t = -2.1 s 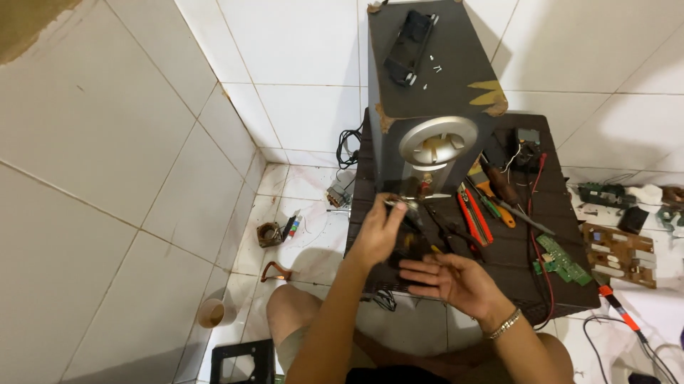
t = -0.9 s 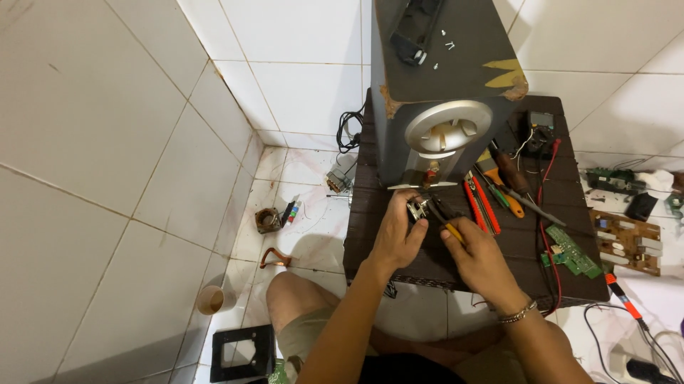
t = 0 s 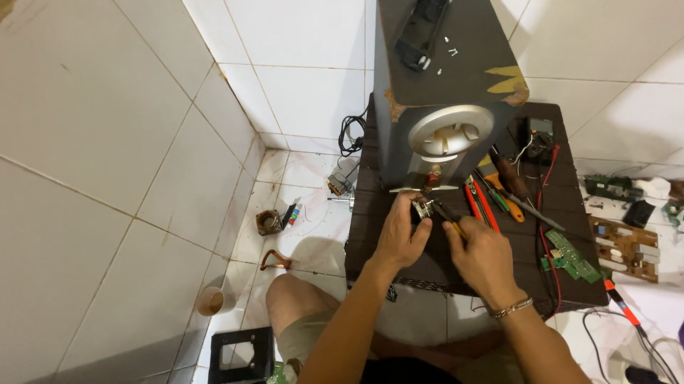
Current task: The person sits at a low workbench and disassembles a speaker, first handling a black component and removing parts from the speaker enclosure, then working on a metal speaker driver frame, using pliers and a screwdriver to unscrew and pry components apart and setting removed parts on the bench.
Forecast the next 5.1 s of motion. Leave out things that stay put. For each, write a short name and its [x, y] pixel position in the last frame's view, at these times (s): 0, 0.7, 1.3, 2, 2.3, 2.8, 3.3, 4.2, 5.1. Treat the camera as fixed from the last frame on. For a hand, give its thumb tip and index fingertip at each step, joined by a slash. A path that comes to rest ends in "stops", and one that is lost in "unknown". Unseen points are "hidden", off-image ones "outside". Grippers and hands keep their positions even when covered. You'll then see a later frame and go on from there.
metal speaker driver frame: [421, 209] [424, 209] [430, 207] [438, 205] stops
yellow-handled pliers: [449, 219] [454, 218] [458, 220] [464, 221] [463, 221] [457, 220] [458, 219] [458, 219] [462, 216]
left hand: [430, 220]/[425, 203] [431, 219]/[429, 203] [429, 201]/[437, 193] [437, 205]/[447, 195] [436, 203]/[447, 195] [430, 199]/[441, 194] stops
right hand: [446, 225]/[463, 246] [451, 230]/[458, 241] [470, 230]/[478, 228] [483, 227]/[487, 225] [480, 227]/[484, 224] [462, 231]/[479, 240] [466, 231]/[478, 232] [463, 228]/[480, 238] [471, 226]/[488, 233]

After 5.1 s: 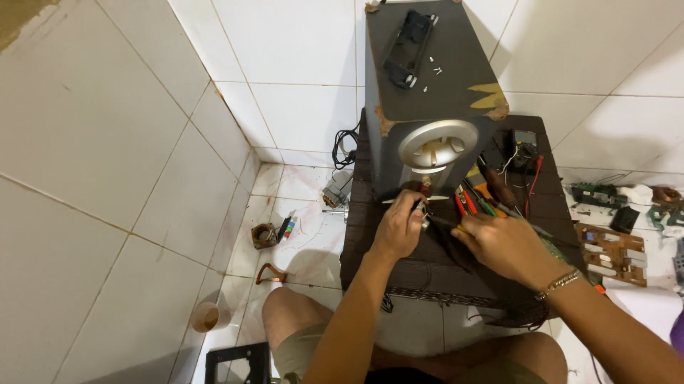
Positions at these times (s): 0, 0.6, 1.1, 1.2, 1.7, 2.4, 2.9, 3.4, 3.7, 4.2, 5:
metal speaker driver frame: [422, 212] [419, 216] [423, 227] [421, 229] [423, 232] [426, 235] [427, 234] [425, 232] [425, 233] [426, 231] [421, 228]
yellow-handled pliers: [449, 226] [455, 227] [451, 246] [450, 244] [455, 241] [454, 241] [456, 240] [456, 239] [453, 239] [454, 237] [459, 229]
left hand: [416, 211]/[426, 205] [415, 215]/[423, 206] [443, 243]/[412, 214] [445, 247]/[413, 216] [446, 253]/[415, 222] [448, 255]/[420, 225] [447, 256]/[421, 225] [446, 254]/[420, 224] [446, 254]/[419, 223] [446, 255]/[420, 223] [443, 246]/[420, 213]
right hand: [457, 236]/[474, 242] [459, 238]/[469, 249] [453, 260]/[455, 265] [450, 257]/[451, 262] [454, 250]/[456, 257] [457, 249]/[462, 259] [457, 249]/[465, 259] [456, 249]/[463, 256] [457, 248]/[463, 258] [459, 247]/[463, 261] [461, 241]/[471, 244]

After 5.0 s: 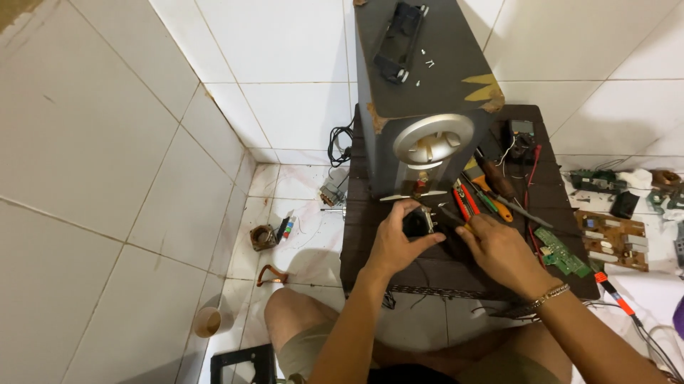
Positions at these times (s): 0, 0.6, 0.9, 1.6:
metal speaker driver frame: [420, 222] [414, 202] [361, 209] [395, 212]
yellow-handled pliers: [458, 221] [496, 195] [538, 188] [481, 220]
left hand: [442, 239]/[418, 206] [418, 218]/[394, 201] [341, 183]/[352, 179] [381, 219]/[374, 214]
right hand: [461, 233]/[472, 235] [511, 202]/[520, 218] [534, 193]/[545, 214] [478, 230]/[484, 240]

